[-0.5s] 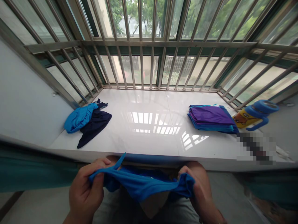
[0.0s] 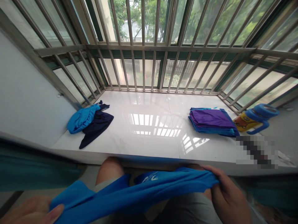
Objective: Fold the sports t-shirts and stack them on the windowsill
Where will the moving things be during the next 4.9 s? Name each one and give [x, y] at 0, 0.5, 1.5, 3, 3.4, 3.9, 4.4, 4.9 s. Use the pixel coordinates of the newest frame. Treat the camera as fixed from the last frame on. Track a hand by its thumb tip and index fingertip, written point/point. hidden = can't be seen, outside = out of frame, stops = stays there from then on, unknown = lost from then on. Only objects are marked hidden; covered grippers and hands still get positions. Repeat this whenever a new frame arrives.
blue sports t-shirt with white logo: [140, 194] [154, 156] [152, 139] [151, 140] [151, 139] [148, 139] stops
right hand: [212, 181]/[203, 169] [207, 119]/[208, 118] [160, 134]/[162, 126] [201, 130]/[200, 134] [186, 133]/[183, 131] [186, 145]/[182, 142] [183, 148]/[180, 143] [189, 147]/[188, 148]

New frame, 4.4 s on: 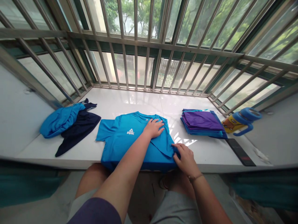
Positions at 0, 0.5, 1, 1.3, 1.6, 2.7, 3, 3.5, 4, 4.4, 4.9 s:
left hand: [164, 129]/[165, 125] [165, 130]/[164, 124] [162, 129]/[160, 126] [160, 127]/[159, 128] [160, 124]/[160, 126] [169, 125]/[172, 125] [160, 128]/[158, 126] [158, 134]/[156, 131] [157, 136]/[161, 133] [159, 139]/[160, 135] [159, 138]/[160, 134]
right hand: [175, 151]/[172, 146] [181, 150]/[180, 151] [180, 150]/[179, 149] [171, 154]/[168, 147] [171, 145]/[169, 146] [175, 150]/[172, 148] [175, 153]/[172, 146] [178, 152]/[175, 149] [166, 156]/[166, 157] [168, 126]/[167, 122] [161, 125]/[164, 119]

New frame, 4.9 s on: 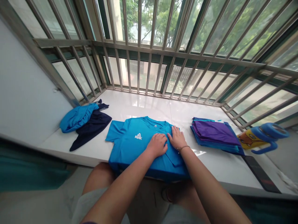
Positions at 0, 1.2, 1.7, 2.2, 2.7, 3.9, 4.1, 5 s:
blue sports t-shirt with white logo: [144, 148] [151, 150] [150, 150] [149, 149] [146, 148] [150, 147] [151, 144] [153, 152]
left hand: [166, 145]/[168, 141] [132, 150]/[136, 141] [124, 148]/[128, 143] [118, 147]/[120, 146] [112, 144]/[114, 145] [131, 115]/[128, 115] [132, 110]/[129, 110] [120, 143]/[118, 146]
right hand: [169, 132]/[172, 126] [167, 133]/[170, 127] [158, 129]/[159, 124] [130, 119]/[134, 120] [141, 113]/[143, 115] [177, 124]/[177, 125] [177, 115]/[177, 116] [189, 156]/[188, 157]

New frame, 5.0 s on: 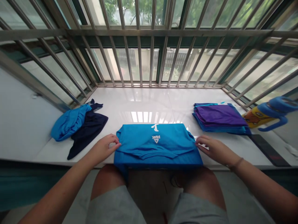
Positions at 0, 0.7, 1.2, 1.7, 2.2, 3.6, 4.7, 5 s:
blue sports t-shirt with white logo: [157, 147] [158, 139] [156, 134] [155, 136] [156, 137] [157, 139] [156, 159] [156, 143]
left hand: [120, 143]/[119, 146] [130, 112]/[127, 112] [132, 142]/[129, 137] [111, 160]/[109, 161] [112, 171]/[109, 169] [107, 173]/[109, 169] [88, 209]/[96, 196] [104, 159]/[105, 151]
right hand: [195, 145]/[195, 146] [178, 109]/[178, 110] [180, 141]/[180, 136] [196, 164]/[191, 159] [200, 166]/[196, 161] [209, 165]/[205, 159] [225, 203]/[211, 189] [210, 158]/[206, 156]

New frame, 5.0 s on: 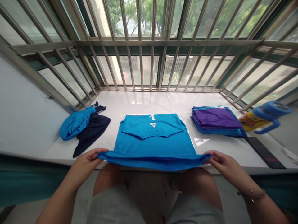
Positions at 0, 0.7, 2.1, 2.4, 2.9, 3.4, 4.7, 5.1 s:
blue sports t-shirt with white logo: [155, 143] [153, 130] [155, 130] [155, 130] [156, 131] [155, 120] [155, 129] [155, 131]
left hand: [107, 156]/[108, 150] [129, 115]/[126, 113] [126, 142]/[125, 141] [131, 144]/[132, 145] [131, 127]/[131, 126] [132, 103]/[132, 102] [124, 143]/[128, 140] [114, 138]/[116, 142]
right hand: [204, 158]/[202, 156] [177, 115]/[176, 113] [185, 144]/[183, 139] [184, 141]/[181, 142] [184, 123]/[181, 122] [184, 103]/[182, 101] [187, 143]/[185, 138] [190, 146]/[188, 141]

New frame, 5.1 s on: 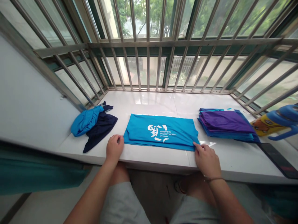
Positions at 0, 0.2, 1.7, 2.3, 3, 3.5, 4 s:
blue sports t-shirt with white logo: [161, 132] [162, 132] [152, 134] [152, 134] [150, 135] [160, 146] [165, 156]
left hand: [121, 136]/[122, 141] [122, 136]/[123, 139] [146, 119]/[145, 116] [146, 112]/[145, 111] [137, 128]/[135, 131] [145, 148]/[146, 142] [146, 172]/[146, 170]
right hand: [197, 149]/[195, 144] [199, 145]/[202, 146] [139, 143]/[137, 142] [135, 147]/[136, 146] [167, 142]/[170, 141] [176, 158]/[178, 162] [184, 170]/[182, 173]

